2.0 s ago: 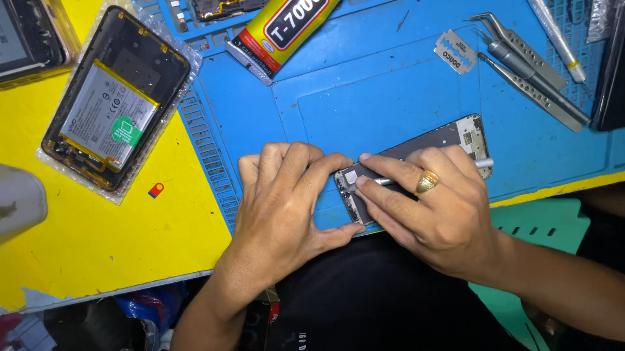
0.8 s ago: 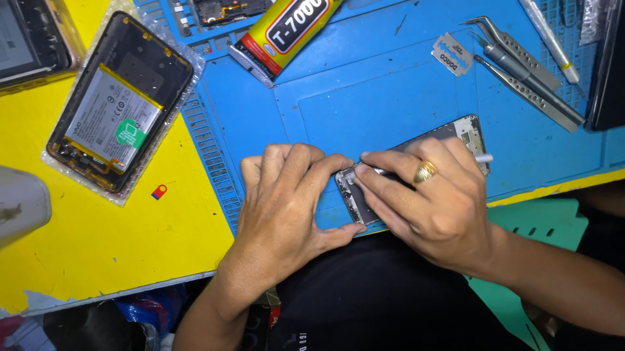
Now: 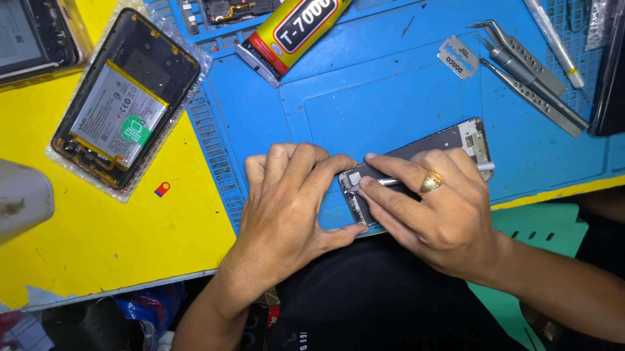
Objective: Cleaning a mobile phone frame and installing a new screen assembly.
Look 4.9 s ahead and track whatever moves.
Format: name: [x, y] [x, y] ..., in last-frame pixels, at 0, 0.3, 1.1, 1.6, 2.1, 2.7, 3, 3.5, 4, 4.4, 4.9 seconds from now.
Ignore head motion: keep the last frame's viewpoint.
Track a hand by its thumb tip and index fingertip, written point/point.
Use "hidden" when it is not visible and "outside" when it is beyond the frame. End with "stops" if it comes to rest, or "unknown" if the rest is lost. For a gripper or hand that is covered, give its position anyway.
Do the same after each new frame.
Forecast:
dark gray phone frame: [414, 168] [415, 168] [475, 179] [325, 219] [321, 253] [319, 248] [321, 250] [322, 252] [328, 260] [346, 271] [354, 283]
silver craft knife: [422, 175] [422, 170] [453, 176] [472, 179] [426, 185] [430, 189] [432, 193] [430, 189] [430, 195] [434, 205] [434, 210]
left hand: [367, 232]/[349, 169] [368, 231]/[350, 167] [452, 203]/[445, 185] [349, 304]/[290, 135] [373, 258]/[309, 190] [371, 255]/[313, 193] [374, 255]/[315, 198] [372, 255]/[319, 205] [369, 261]/[323, 222] [367, 274]/[346, 279] [371, 268]/[379, 334]
right hand: [365, 191]/[364, 182] [365, 187]/[362, 175] [586, 193]/[552, 158] [439, 182]/[415, 181] [375, 202]/[371, 192] [388, 207]/[372, 194] [387, 205]/[373, 196] [384, 203]/[371, 192] [384, 209]/[374, 200] [387, 221]/[376, 207] [388, 232]/[375, 212]

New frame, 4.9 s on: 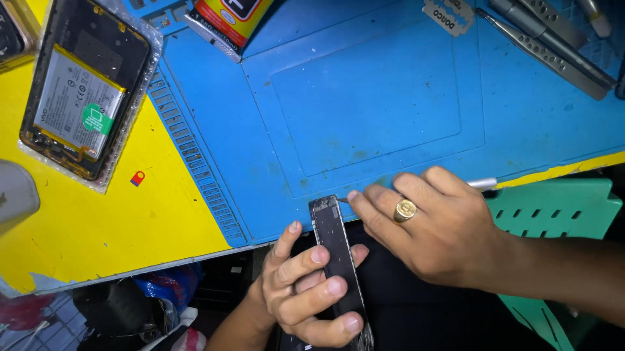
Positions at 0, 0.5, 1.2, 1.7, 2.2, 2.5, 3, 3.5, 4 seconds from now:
dark gray phone frame: [337, 268] [279, 202] [288, 95] [288, 92] [290, 93] [289, 92] [292, 93] [149, 116] [248, 210]
silver craft knife: [417, 191] [457, 140] [424, 122] [417, 126] [423, 121] [420, 116] [418, 124] outside hidden
left hand: [360, 252]/[356, 322] [307, 201]/[293, 142] [307, 132]/[290, 98] [306, 130]/[294, 91] [308, 133]/[296, 91] [308, 132]/[297, 90] [308, 133]/[295, 86] [156, 146]/[135, 86] [166, 206]/[262, 158]
right hand: [365, 216]/[355, 194] [414, 160]/[390, 143] [371, 158]/[344, 154] [351, 174]/[341, 160] [355, 166]/[340, 159] [353, 162]/[344, 162] [353, 169]/[338, 161] outside outside

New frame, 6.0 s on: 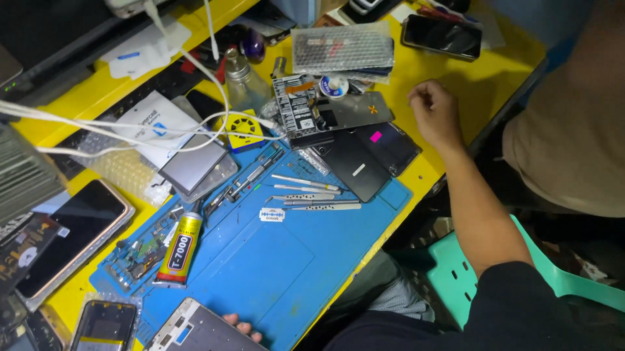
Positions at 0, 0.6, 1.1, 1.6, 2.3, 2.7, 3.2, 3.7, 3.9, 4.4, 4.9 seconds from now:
dark gray phone frame: [203, 333] [209, 345] outside outside outside outside outside outside outside outside outside
left hand: [195, 328]/[231, 312] outside/[206, 309] outside/[156, 309] outside outside outside outside outside outside outside outside/[141, 350]
right hand: [418, 94]/[413, 95] [421, 6]/[450, 7] [369, 242]/[361, 236] outside outside outside outside outside outside outside [306, 343]/[277, 340]

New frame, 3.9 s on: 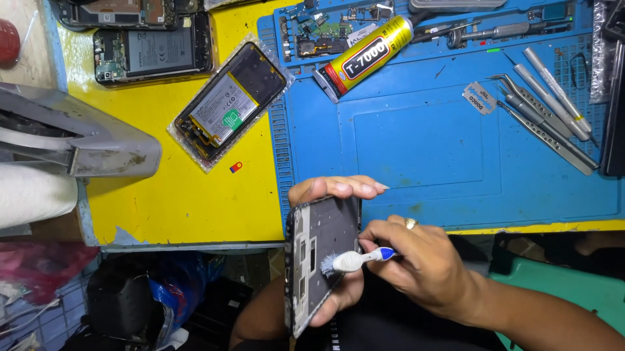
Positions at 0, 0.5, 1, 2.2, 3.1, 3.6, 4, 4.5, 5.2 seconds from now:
dark gray phone frame: [322, 258] [288, 182] [299, 180] [341, 228] [325, 227] [322, 229] [323, 228] [331, 228] [333, 227]
silver craft knife: [548, 97] [548, 97] [548, 97] [548, 97] [548, 97] [548, 97] [531, 91] [483, 128] [416, 179]
white and blue toothbrush: [361, 258] [420, 246] [399, 241] [600, 23] [600, 23] [600, 23] [600, 23] hidden hidden
silver pen tool with yellow band: [558, 90] [558, 90] [558, 90] [558, 90] [561, 62] [563, 42] [523, 58] hidden hidden
left hand: [316, 329]/[318, 190] [231, 219]/[292, 126] [239, 198]/[315, 125] [370, 277]/[333, 181] [358, 266]/[320, 180] [359, 265]/[319, 178] [361, 261]/[320, 177] [371, 255]/[328, 181] [369, 248]/[331, 185]
right hand: [364, 250]/[367, 242] [406, 268]/[408, 272] [426, 248]/[409, 223] [543, 101]/[533, 93] unknown

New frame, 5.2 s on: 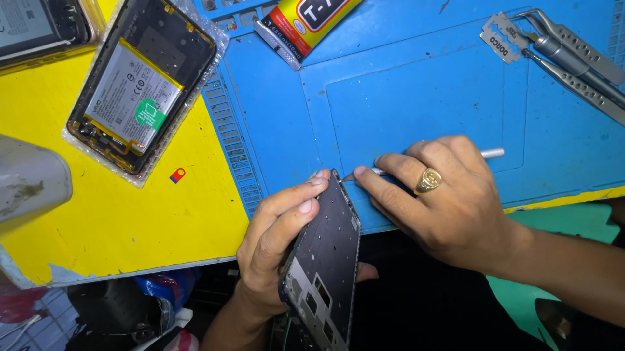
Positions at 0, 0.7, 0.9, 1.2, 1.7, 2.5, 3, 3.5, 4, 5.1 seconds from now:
dark gray phone frame: [323, 261] [311, 256] [308, 254] [296, 251] [292, 214] [278, 149] [282, 149] [285, 150] [300, 183] [291, 190]
silver craft knife: [423, 166] [418, 162] [419, 159] [424, 160] [433, 172] [430, 159] [423, 141] [417, 127] [418, 143] [366, 136]
left hand: [373, 274]/[313, 210] [368, 276]/[303, 196] [369, 276]/[301, 190] [359, 279]/[293, 182] [341, 276]/[300, 162] [321, 209]/[289, 118] [321, 213]/[293, 119] [322, 214]/[295, 120] [333, 242]/[268, 106] [296, 220]/[255, 115]
right hand: [369, 187]/[361, 170] [371, 183]/[356, 164] [372, 181]/[355, 163] [362, 181]/[357, 163] [379, 191]/[364, 174] [379, 180]/[362, 166] [369, 168]/[354, 150] [355, 157]/[344, 137] [347, 172]/[344, 148] [325, 172]/[320, 149]

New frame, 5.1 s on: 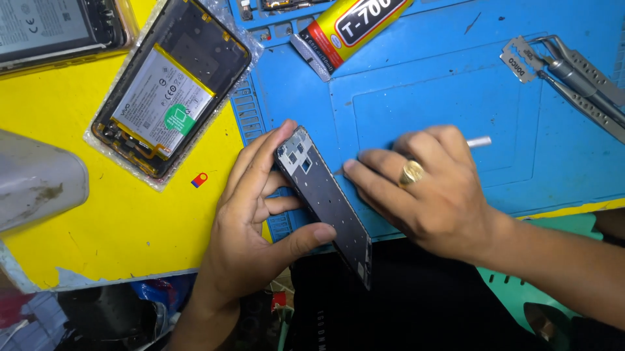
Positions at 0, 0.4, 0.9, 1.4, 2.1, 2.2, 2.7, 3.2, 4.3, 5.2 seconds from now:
dark gray phone frame: [324, 203] [320, 206] [322, 207] [319, 210] [320, 207] [319, 207] [319, 205] [322, 206] [323, 208] [394, 232]
silver craft knife: [412, 157] [398, 136] [398, 137] [384, 112] [385, 120] [384, 122] [390, 139] [421, 191] [445, 231] [511, 120]
left hand: [331, 232]/[288, 128] [330, 237]/[285, 133] [327, 239]/[288, 138] [325, 238]/[286, 137] [326, 236]/[288, 138] [325, 236]/[288, 138] [327, 235]/[287, 137] [328, 232]/[285, 132] [327, 227]/[276, 134] [394, 247]/[392, 191]
right hand: [355, 185]/[350, 163] [340, 169]/[336, 147] [332, 157]/[329, 139] [317, 138]/[318, 122] [324, 142]/[326, 122] [324, 144]/[326, 121] [334, 162]/[332, 142] [371, 209]/[364, 188] [392, 245]/[398, 235] outside

